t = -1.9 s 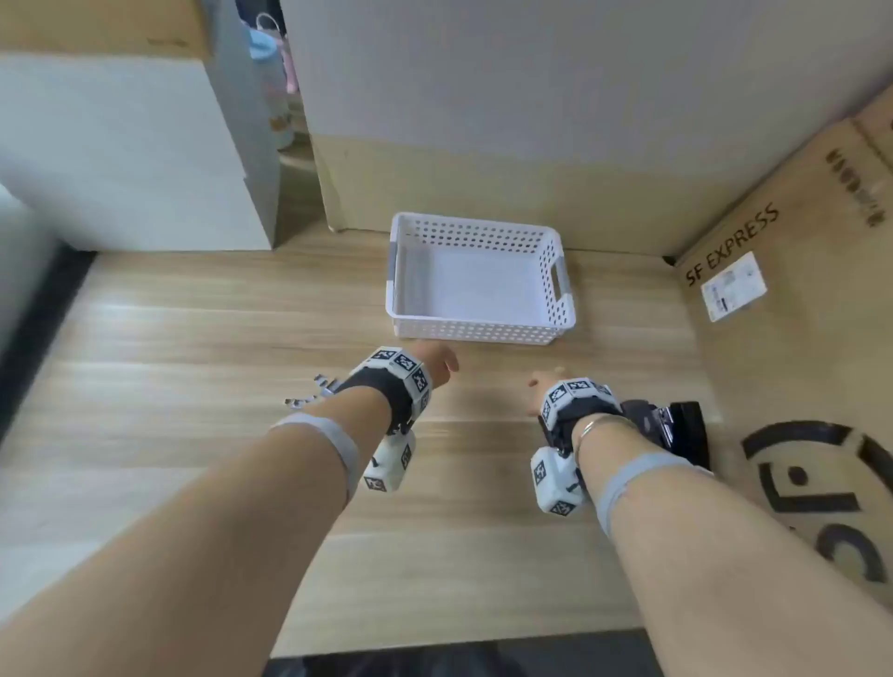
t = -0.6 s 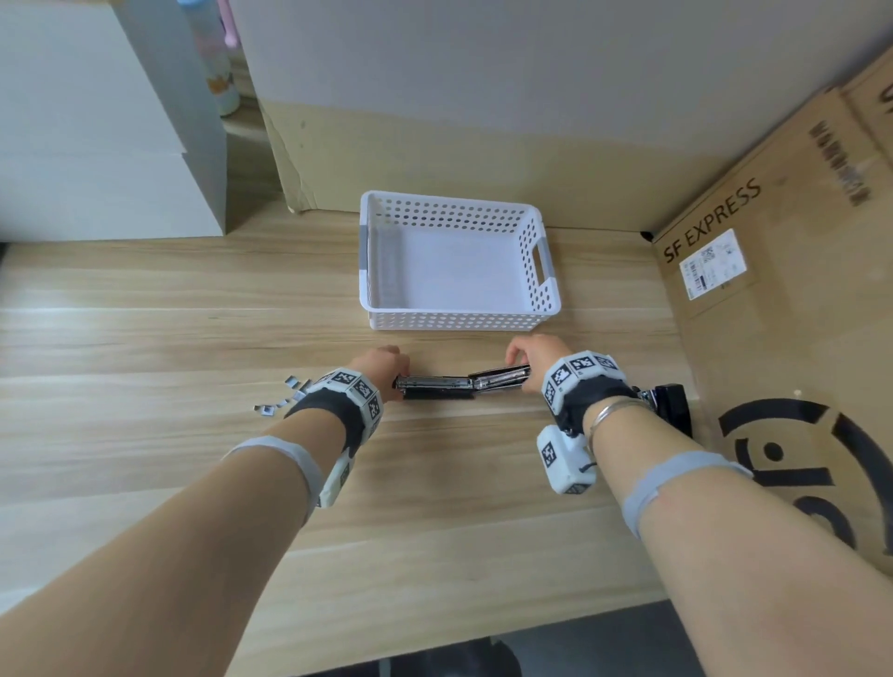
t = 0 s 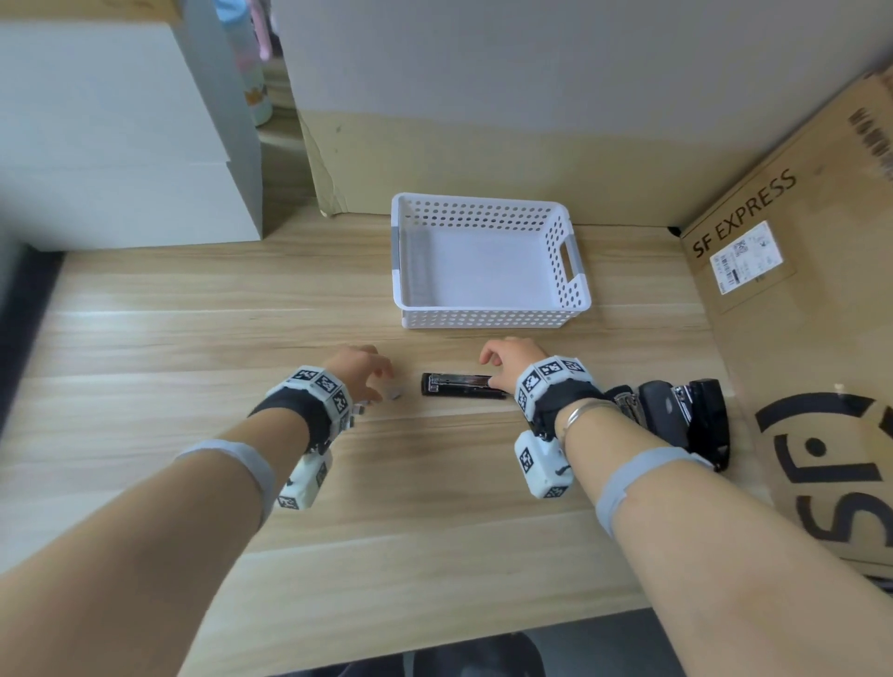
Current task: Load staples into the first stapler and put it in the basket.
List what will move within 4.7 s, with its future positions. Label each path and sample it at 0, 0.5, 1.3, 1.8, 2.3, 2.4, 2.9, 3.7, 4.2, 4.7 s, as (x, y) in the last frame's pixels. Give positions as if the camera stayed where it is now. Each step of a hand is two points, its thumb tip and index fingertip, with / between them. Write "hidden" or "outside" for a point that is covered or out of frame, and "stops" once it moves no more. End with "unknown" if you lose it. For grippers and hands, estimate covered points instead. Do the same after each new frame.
left hand: (378, 396)/(389, 374) (409, 376)/(413, 366) (439, 382)/(440, 367) (442, 383)/(438, 371) (436, 383)/(434, 371) (416, 381)/(421, 368) (368, 396)/(371, 386) (386, 385)/(389, 373) (396, 380)/(391, 377) (442, 378)/(435, 346)
right hand: (492, 377)/(483, 361) (466, 371)/(454, 365) (464, 376)/(456, 374) (464, 380)/(458, 377) (470, 378)/(469, 372) (484, 378)/(482, 373) (471, 365)/(458, 372) (466, 366)/(449, 374) (462, 369)/(446, 377) (442, 370)/(439, 361)

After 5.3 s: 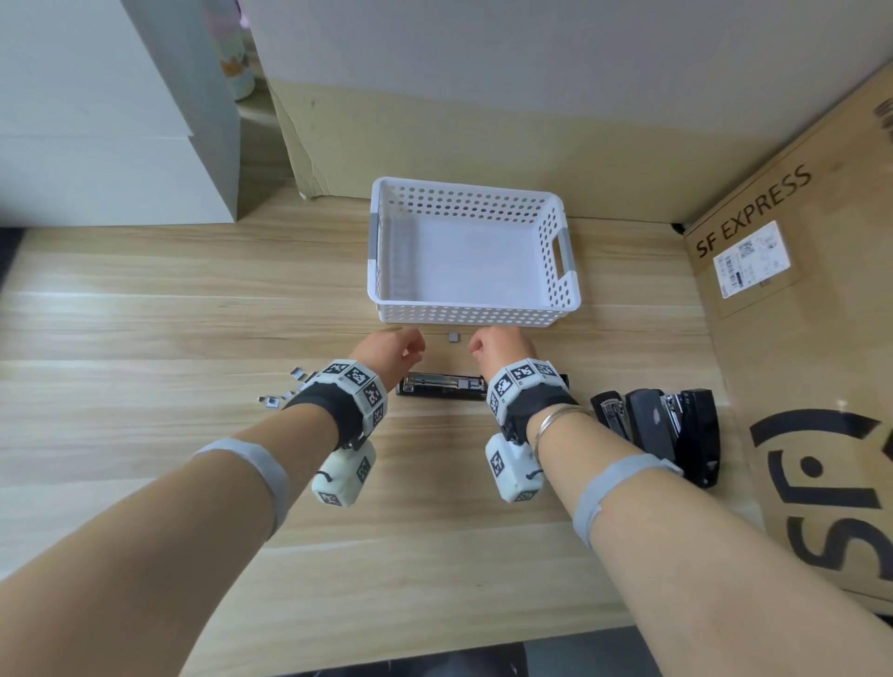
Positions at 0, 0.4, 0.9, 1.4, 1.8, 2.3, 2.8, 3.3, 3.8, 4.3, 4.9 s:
short staple strip: (453, 336) (452, 337) (450, 347) (433, 351) (431, 354) (432, 370) (433, 387) hidden hidden hidden hidden
short staple strip: hidden hidden hidden hidden hidden hidden hidden hidden hidden (417, 354) (435, 385)
left hand: (418, 350)/(421, 348) (419, 366)/(422, 368) (422, 418)/(428, 387) (421, 368)/(424, 366) (422, 399)/(413, 380) (421, 394)/(412, 376) (421, 393)/(412, 378) (383, 365)/(382, 361) (376, 383)/(374, 376) (417, 360)/(412, 357) (415, 391)/(411, 377)
right hand: (485, 350)/(469, 349) (466, 340)/(449, 332) (456, 345)/(451, 348) (451, 358)/(444, 354) (441, 348)/(431, 346) (445, 365)/(442, 362) (438, 385)/(447, 386) (435, 385)/(439, 370) (436, 379)/(434, 372) (412, 362)/(414, 351) (453, 381)/(447, 383)

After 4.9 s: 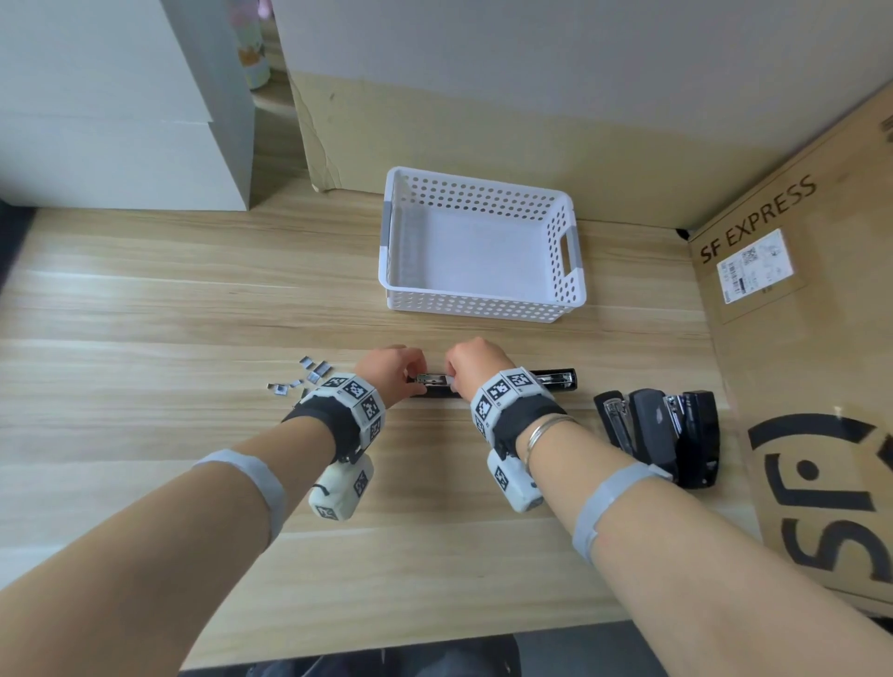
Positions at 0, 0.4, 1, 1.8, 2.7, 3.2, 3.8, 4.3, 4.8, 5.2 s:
short staple strip: hidden hidden hidden (427, 361) (435, 379) hidden hidden hidden hidden hidden
short staple strip: hidden hidden hidden hidden hidden hidden hidden (421, 356) (430, 379) (425, 382)
left hand: (423, 384)/(419, 370) (422, 385)/(419, 372) (334, 364)/(321, 348) (424, 371)/(425, 360) (420, 383)/(416, 371) (352, 372)/(356, 351) (382, 362)/(382, 355) (422, 363)/(422, 356) (413, 394)/(413, 373) (416, 398)/(416, 374)
right hand: (460, 375)/(455, 377) (446, 380)/(450, 378) (465, 366)/(450, 367) (431, 366)/(430, 360) (440, 385)/(445, 378) (464, 362)/(456, 349) (444, 366)/(433, 360) (421, 368)/(424, 355) (438, 381)/(433, 380) (429, 389)/(429, 382)

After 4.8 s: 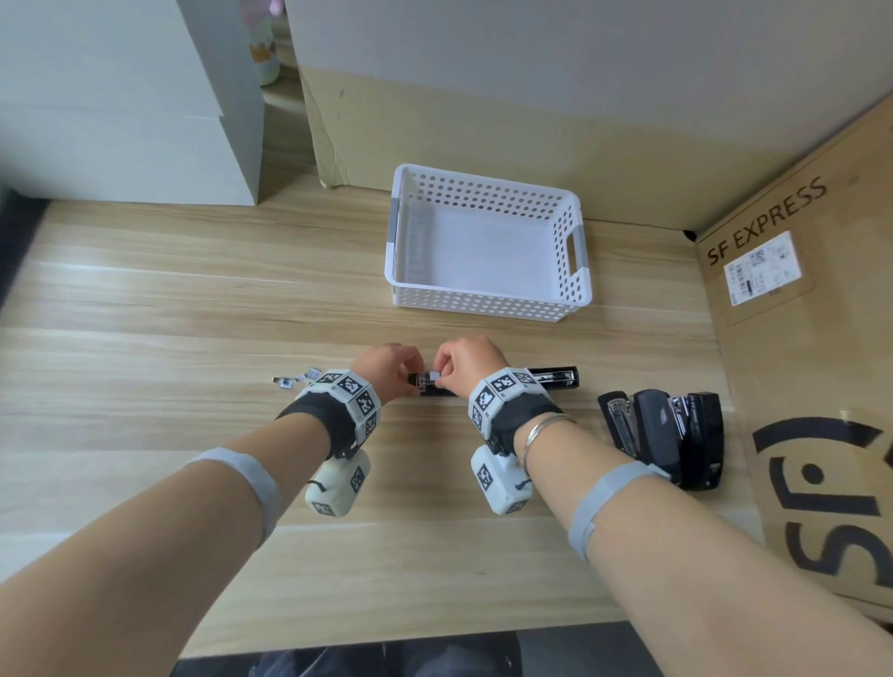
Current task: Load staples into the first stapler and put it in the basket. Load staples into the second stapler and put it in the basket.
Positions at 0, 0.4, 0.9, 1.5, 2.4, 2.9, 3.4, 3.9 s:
slim black stapler: (493, 381) (492, 379) (489, 381) (478, 378) (443, 376) (444, 297) (438, 228) (424, 233)
left hand: (417, 390)/(417, 370) (420, 394)/(420, 371) (418, 393)/(421, 367) (417, 382)/(420, 357) (415, 386)/(424, 361) (400, 289)/(433, 263) (401, 218)/(407, 207) (395, 224)/(405, 221)
right hand: (442, 378)/(437, 377) (433, 385)/(433, 379) (462, 364)/(459, 367) (527, 375)/(524, 354) (468, 399)/(464, 371) (471, 324)/(471, 313) (440, 259)/(453, 260) (417, 266)/(430, 260)

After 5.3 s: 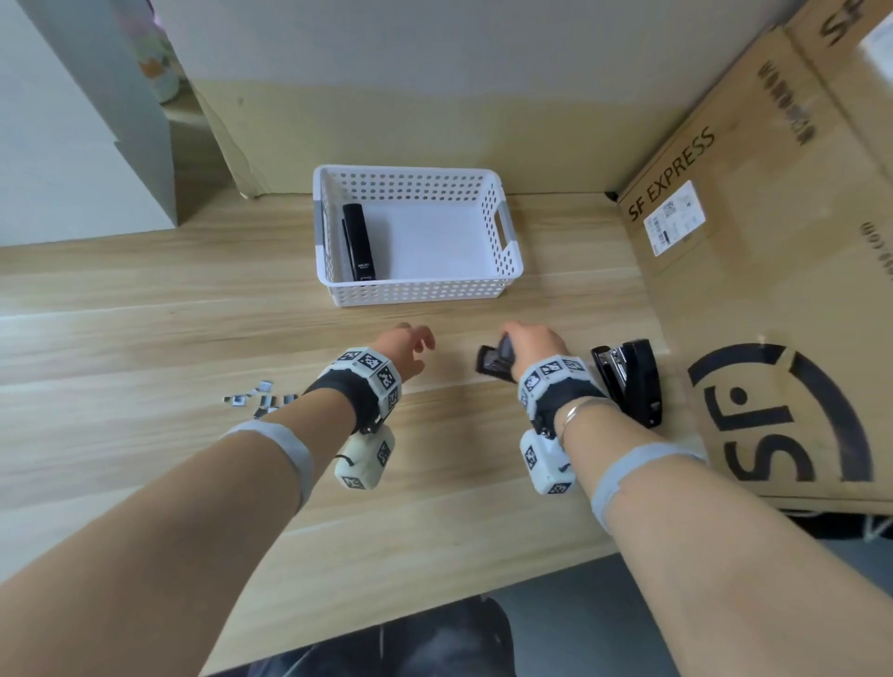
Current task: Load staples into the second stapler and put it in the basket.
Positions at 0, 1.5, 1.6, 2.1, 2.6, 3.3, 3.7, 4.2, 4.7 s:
dark grey stapler: (500, 360) (467, 367) (461, 368) (466, 360) stops
short staple strip: hidden hidden hidden hidden (374, 349) (410, 370) (410, 371) hidden hidden
left hand: (420, 363)/(429, 346) (342, 386)/(343, 359) (314, 396)/(312, 369) (295, 387)/(304, 389) (386, 361)/(375, 359) (399, 388)/(394, 367) (395, 380)/(390, 365) (357, 375)/(369, 363) (291, 425)/(302, 398)
right hand: (515, 364)/(503, 350) (439, 372)/(419, 310) (414, 362)/(406, 321) (398, 352)/(389, 346) (377, 360)/(376, 346) (417, 363)/(410, 366) (417, 372)/(413, 367) (446, 355)/(437, 362) (421, 358)/(410, 363)

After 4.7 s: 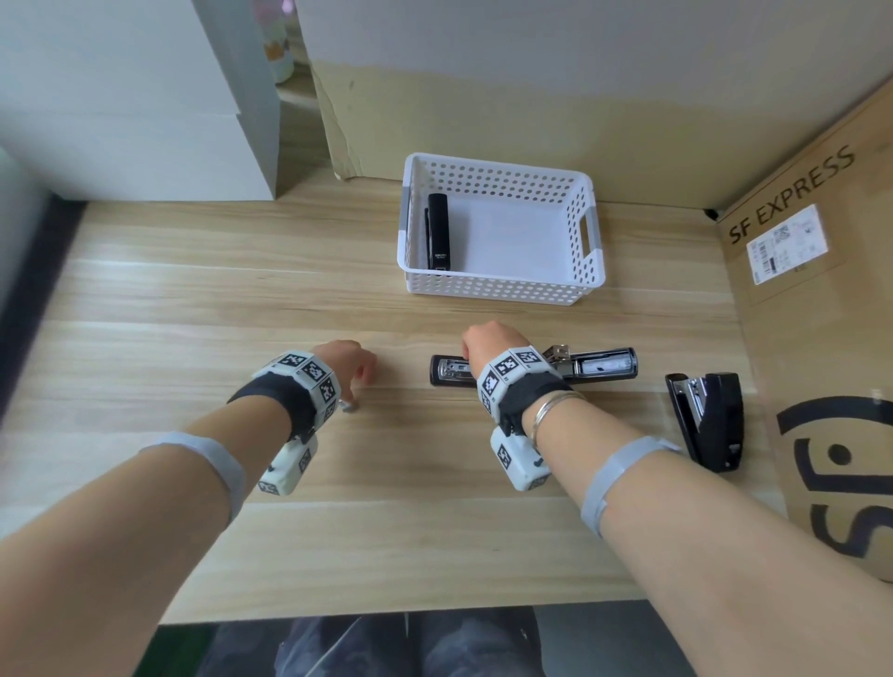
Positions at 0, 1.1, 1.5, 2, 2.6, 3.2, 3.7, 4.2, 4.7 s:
short staple strip: hidden (443, 340) (452, 336) (460, 348) (471, 361) (467, 366) hidden hidden hidden
short staple strip: hidden hidden hidden hidden hidden hidden (386, 392) (409, 368) (433, 343)
left hand: (351, 401)/(364, 377) (439, 338)/(450, 323) (426, 340)/(451, 327) (454, 332)/(455, 327) (456, 372)/(455, 354) (457, 371)/(454, 359) (409, 370)/(411, 353) (399, 394)/(387, 379) (430, 348)/(433, 347)
right hand: (486, 356)/(473, 360) (448, 346)/(447, 345) (490, 349)/(476, 353) (479, 343)/(470, 334) (479, 362)/(473, 359) (474, 370)/(472, 364) (502, 359)/(499, 359) (482, 364)/(483, 361) (449, 355)/(448, 347)

